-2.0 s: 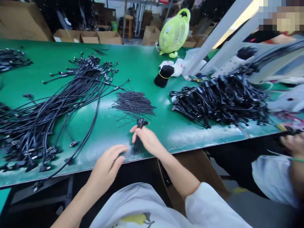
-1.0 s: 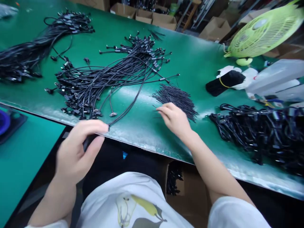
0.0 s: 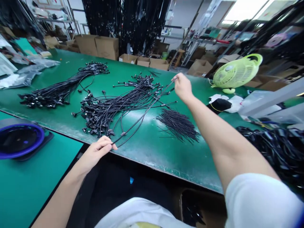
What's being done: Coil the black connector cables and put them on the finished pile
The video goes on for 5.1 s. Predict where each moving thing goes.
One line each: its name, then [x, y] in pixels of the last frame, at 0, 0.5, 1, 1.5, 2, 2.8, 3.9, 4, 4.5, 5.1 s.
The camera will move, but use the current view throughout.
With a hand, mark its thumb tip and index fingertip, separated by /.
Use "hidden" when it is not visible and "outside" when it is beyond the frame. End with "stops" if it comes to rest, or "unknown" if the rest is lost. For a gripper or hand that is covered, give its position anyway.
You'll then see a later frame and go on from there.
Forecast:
black connector cable: [144, 116] [128, 141] [120, 135] [124, 132] [142, 142] [144, 154] [156, 163] [160, 164] [160, 168] [157, 154]
left hand: [112, 144]/[115, 149] [122, 146]/[127, 140] [95, 132]/[104, 129] [106, 132]/[111, 128] [140, 146]/[141, 153] [141, 150]/[140, 165] [157, 158]/[158, 169] [160, 160]/[160, 170] [164, 167]/[157, 177] [156, 156]/[153, 165]
right hand: [171, 78]/[167, 82] [152, 144]/[153, 146] [163, 140]/[159, 137] [170, 137]/[165, 135] [146, 145]/[146, 137] [150, 138]/[146, 147] [158, 139]/[156, 147] [161, 142]/[159, 148] [167, 170]/[161, 165] [178, 118]/[175, 118]

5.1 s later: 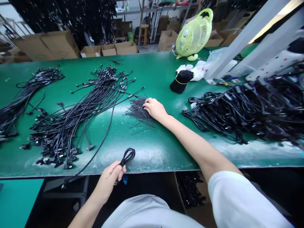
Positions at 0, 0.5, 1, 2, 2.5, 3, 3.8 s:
black connector cable: [125, 160] [120, 154] [106, 152] [107, 146] [117, 150] [114, 160] [125, 154]
black twist tie: [145, 105] [136, 125] [106, 160] [106, 149] [117, 152] [115, 161] hidden
left hand: [122, 164]/[124, 173] [119, 156]/[123, 150] [103, 159]/[111, 152] [108, 158]/[110, 143] [112, 165]/[120, 166] [114, 169]/[111, 165] [118, 157]/[124, 165]
right hand: [144, 108]/[143, 108] [137, 122]/[138, 124] [111, 162]/[111, 163] [110, 155]/[111, 157] [118, 149]/[122, 151] [115, 163]/[118, 161] [117, 156]/[119, 139]

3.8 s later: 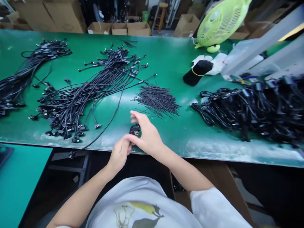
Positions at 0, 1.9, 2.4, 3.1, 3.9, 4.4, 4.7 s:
black connector cable: [116, 111] [75, 121] [110, 137] [114, 142] [122, 152] [128, 155] [129, 152]
left hand: [128, 135]/[131, 144] [67, 153]/[77, 152] [78, 160]/[88, 164] [108, 150]/[116, 154] [124, 158]/[127, 167] [129, 155]/[131, 161] [128, 147]/[132, 157]

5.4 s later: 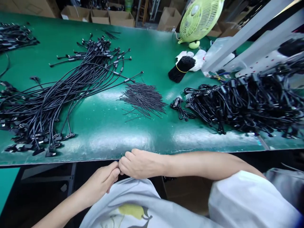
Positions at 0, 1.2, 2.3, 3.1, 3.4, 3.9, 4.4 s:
black connector cable: [119, 167] [115, 143] [107, 168] [95, 162] [100, 161] [107, 149] [106, 155]
black twist tie: hidden [116, 144] [109, 172] [106, 157] [101, 167] [103, 155] [102, 159]
left hand: [119, 168]/[116, 178] [110, 151]/[115, 137] [103, 182]/[103, 160] [88, 172]/[90, 150] [96, 168]/[105, 152] [103, 160]/[109, 148] [104, 158]/[114, 157]
right hand: [122, 167]/[127, 165] [116, 138]/[117, 139] [107, 176]/[109, 171] [109, 157]/[110, 160] [103, 165]/[105, 170] [105, 172]/[99, 167] [107, 170]/[104, 160]

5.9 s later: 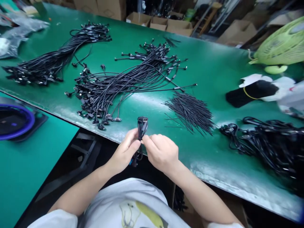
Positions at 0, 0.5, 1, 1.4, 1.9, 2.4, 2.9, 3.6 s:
black connector cable: [140, 137] [140, 124] [170, 140] [257, 131] [256, 129] hidden hidden hidden
black connector cable: hidden hidden hidden hidden hidden hidden [133, 107] [143, 86]
black twist tie: [141, 141] [140, 127] hidden hidden hidden hidden hidden hidden
left hand: [140, 141]/[143, 131] [144, 123]/[147, 123] [163, 129]/[172, 148] [156, 140]/[154, 140] [150, 145]/[152, 146] [104, 100]/[102, 93] [120, 114]/[123, 113] [101, 108]/[104, 109]
right hand: [146, 140]/[144, 140] [165, 135]/[158, 135] [181, 131]/[165, 131] [252, 128]/[278, 126] [248, 136]/[259, 138] [207, 116]/[204, 112] [140, 87]/[135, 88] [182, 53]/[183, 50]

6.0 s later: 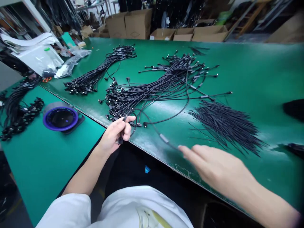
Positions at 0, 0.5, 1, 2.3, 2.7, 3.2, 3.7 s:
black connector cable: [143, 119] [139, 117] [157, 146] [173, 168] [174, 162] [169, 174] [167, 143]
left hand: [124, 121]/[131, 117] [124, 118]/[129, 114] [152, 143]/[157, 149] [172, 165]/[172, 181] [172, 160]/[165, 171] [169, 176]/[162, 180] [166, 148]/[162, 157]
right hand: [194, 153]/[183, 148] [192, 149]/[186, 145] [167, 141]/[163, 138] [193, 144]/[171, 144] [187, 140]/[181, 142] [178, 177]/[179, 180] [235, 127]/[224, 124]

